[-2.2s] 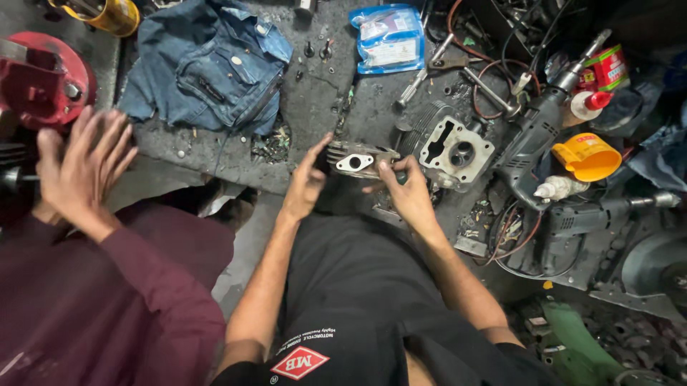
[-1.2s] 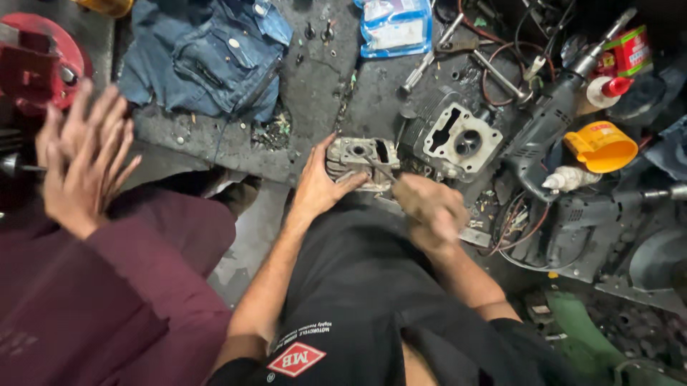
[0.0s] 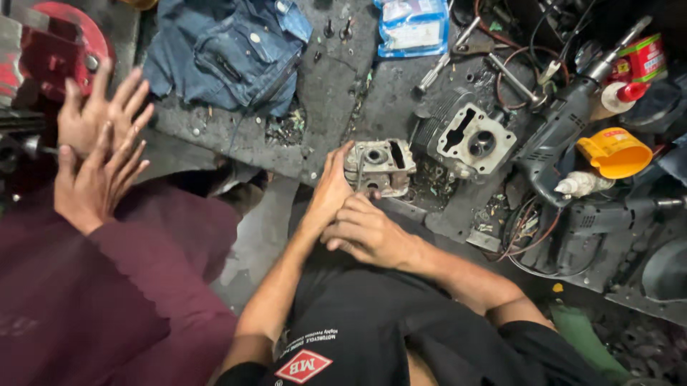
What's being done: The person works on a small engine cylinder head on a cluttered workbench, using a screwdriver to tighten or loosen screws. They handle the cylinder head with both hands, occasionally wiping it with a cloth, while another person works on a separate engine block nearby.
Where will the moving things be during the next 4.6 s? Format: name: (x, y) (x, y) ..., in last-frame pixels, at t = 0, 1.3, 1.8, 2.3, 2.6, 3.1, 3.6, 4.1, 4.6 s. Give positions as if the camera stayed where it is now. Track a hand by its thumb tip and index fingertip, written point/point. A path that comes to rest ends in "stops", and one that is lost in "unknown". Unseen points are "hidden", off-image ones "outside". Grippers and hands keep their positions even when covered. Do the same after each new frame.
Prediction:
long flat screwdriver: (359, 182) (361, 172) (360, 168) (367, 167) (363, 167) (385, 163) (406, 159) (432, 152) (397, 153)
left hand: (371, 186)/(349, 135) (380, 179)/(348, 133) (376, 182)/(352, 136) (376, 180)/(348, 136) (378, 179)/(350, 134) (372, 179)/(352, 137) (380, 171)/(349, 132) stops
right hand: (326, 245)/(326, 233) (342, 207)/(345, 216) (346, 204)/(350, 210) (348, 200)/(350, 209) (344, 209)/(343, 212) (363, 173)/(365, 187) (457, 165)/(449, 190) (474, 167)/(464, 189) (457, 159)/(451, 181)

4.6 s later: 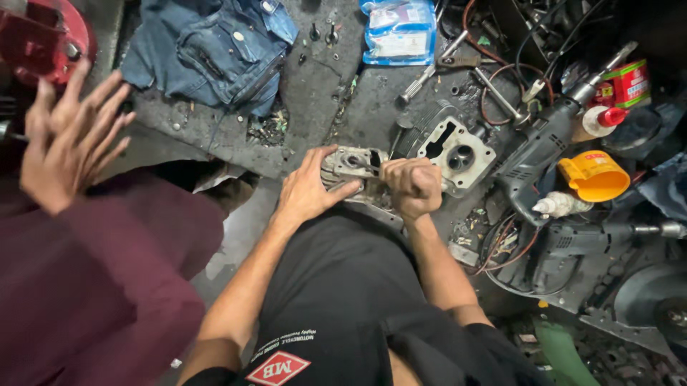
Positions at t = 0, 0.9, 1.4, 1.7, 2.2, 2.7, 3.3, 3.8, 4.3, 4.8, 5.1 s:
small finned cylinder head: (355, 169) (356, 165) (358, 166) (358, 159) (360, 165) (361, 168) (361, 166) (363, 168) (358, 176) (359, 135) (361, 145)
long flat screwdriver: (374, 168) (348, 181) (350, 181) (350, 173) (353, 180) (357, 177) (348, 176) (390, 185) (435, 194) (460, 183) (451, 183)
left hand: (358, 185)/(333, 146) (345, 190)/(327, 143) (348, 189)/(327, 143) (339, 186)/(328, 144) (341, 187)/(329, 144) (341, 184)/(330, 145) (341, 184)/(332, 144) (345, 188)/(334, 145) (359, 192)/(336, 145) (362, 167)/(328, 110) (364, 164)/(352, 131)
right hand: (434, 178)/(428, 199) (327, 233)/(332, 230) (327, 229)/(331, 227) (332, 221)/(337, 224) (339, 218)/(344, 223) (336, 211)/(343, 216) (327, 225)/(333, 224) (338, 201)/(340, 204) (503, 231)/(491, 243) (539, 191)/(519, 213) (524, 208)/(504, 224)

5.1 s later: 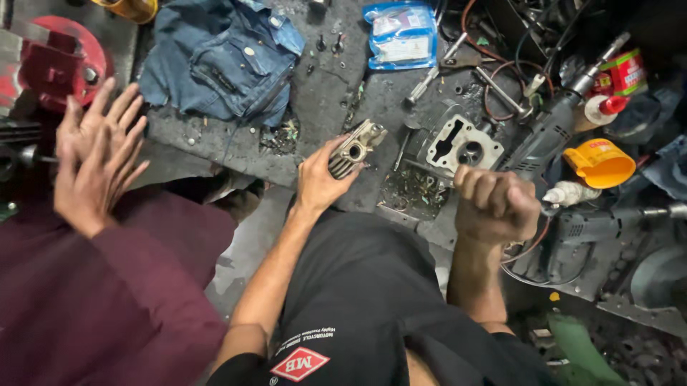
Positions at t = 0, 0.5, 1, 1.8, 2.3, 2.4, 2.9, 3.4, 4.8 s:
small finned cylinder head: (356, 148) (367, 155) (370, 149) (354, 128) (357, 133) (358, 137) (348, 126) (357, 136) (353, 124)
long flat screwdriver: (444, 177) (394, 177) (385, 176) (367, 149) (365, 159) (361, 154) (356, 156) (359, 163) (350, 150)
left hand: (361, 166)/(347, 135) (376, 177)/(355, 143) (372, 169)/(355, 137) (363, 145)/(342, 114) (359, 154)/(351, 116) (362, 157)/(356, 119) (352, 152)/(347, 113) (357, 150)/(348, 113) (360, 135)/(337, 103)
right hand: (517, 196)/(500, 213) (463, 211)/(460, 226) (445, 238)/(437, 238) (409, 171)/(411, 186) (397, 190)/(404, 199) (397, 182)/(408, 192) (379, 209)/(393, 213) (369, 207)/(380, 206) (351, 195)/(369, 198)

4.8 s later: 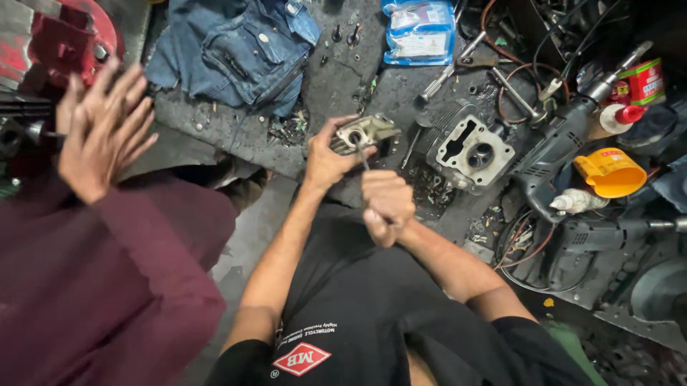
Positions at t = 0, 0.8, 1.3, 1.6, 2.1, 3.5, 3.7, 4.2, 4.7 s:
small finned cylinder head: (364, 135) (359, 131) (377, 163) (375, 158) (368, 156) (349, 154) (346, 159) (344, 171) (363, 167)
long flat screwdriver: (364, 161) (374, 159) (390, 180) (389, 175) (387, 171) (356, 194) (349, 197) (344, 206) (417, 206)
left hand: (370, 146)/(350, 114) (360, 158)/(356, 120) (351, 119)/(368, 138) (346, 116)/(366, 134) (333, 110)/(357, 124) (326, 99)/(350, 128) (323, 96)/(348, 117) (354, 204)/(323, 158) (366, 186)/(358, 147)
right hand: (362, 204)/(378, 209) (402, 205)/(407, 209) (417, 214)/(422, 221) (415, 206)/(422, 215) (421, 203)/(423, 212) (354, 257)/(378, 253) (343, 256)/(366, 256) (344, 250)/(362, 255) (493, 269)/(485, 266)

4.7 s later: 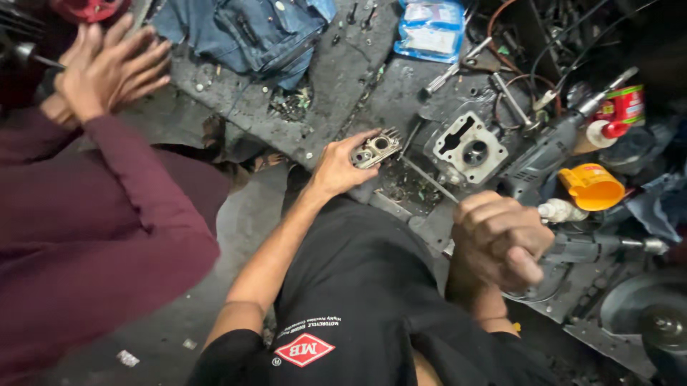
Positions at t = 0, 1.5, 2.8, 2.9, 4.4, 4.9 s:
small finned cylinder head: (376, 149) (382, 147) (385, 155) (381, 152) (391, 148) (392, 147)
long flat screwdriver: (435, 183) (401, 150) (384, 168) (379, 165) (432, 185) (439, 192)
left hand: (375, 169)/(375, 128) (383, 164)/(378, 126) (385, 168)/(369, 140) (386, 171)/(368, 144) (386, 154)/(375, 134) (387, 152)/(375, 127)
right hand: (504, 249)/(492, 250) (414, 183)/(409, 193) (353, 207)/(364, 215) (357, 213)/(374, 220) (486, 206)/(474, 225) (491, 206)/(479, 228)

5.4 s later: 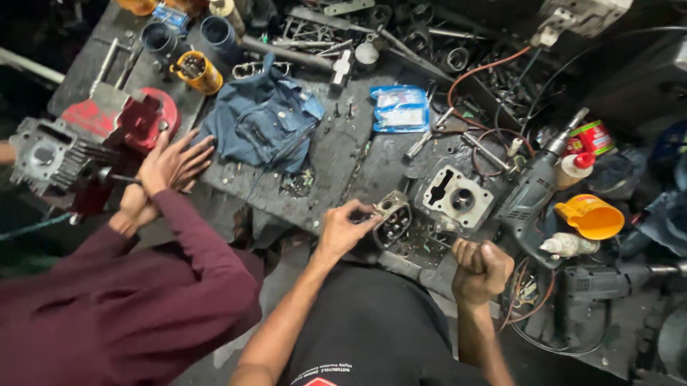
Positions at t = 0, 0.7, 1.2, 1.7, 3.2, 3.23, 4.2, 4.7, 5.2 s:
small finned cylinder head: (391, 217) (419, 191) (419, 188) (375, 198) (371, 192) (372, 193) (376, 195) (382, 187) (380, 193)
long flat screwdriver: (441, 242) (449, 238) (443, 232) (410, 230) (387, 197) (387, 199) (421, 229) (401, 203) (401, 212)
left hand: (380, 217)/(370, 207) (420, 221)/(417, 170) (429, 211)/(418, 168) (379, 215)/(376, 190) (374, 196)/(364, 179) (374, 196)/(363, 179) (377, 196)/(365, 178) (386, 193)/(371, 173) (382, 205)/(382, 184)
right hand: (489, 248)/(485, 270) (501, 247)/(494, 268) (488, 246)/(482, 270) (475, 269)/(470, 280) (412, 249)/(416, 255) (411, 251)/(415, 257) (486, 313)/(484, 307) (435, 260)/(449, 263) (451, 247)/(456, 252)

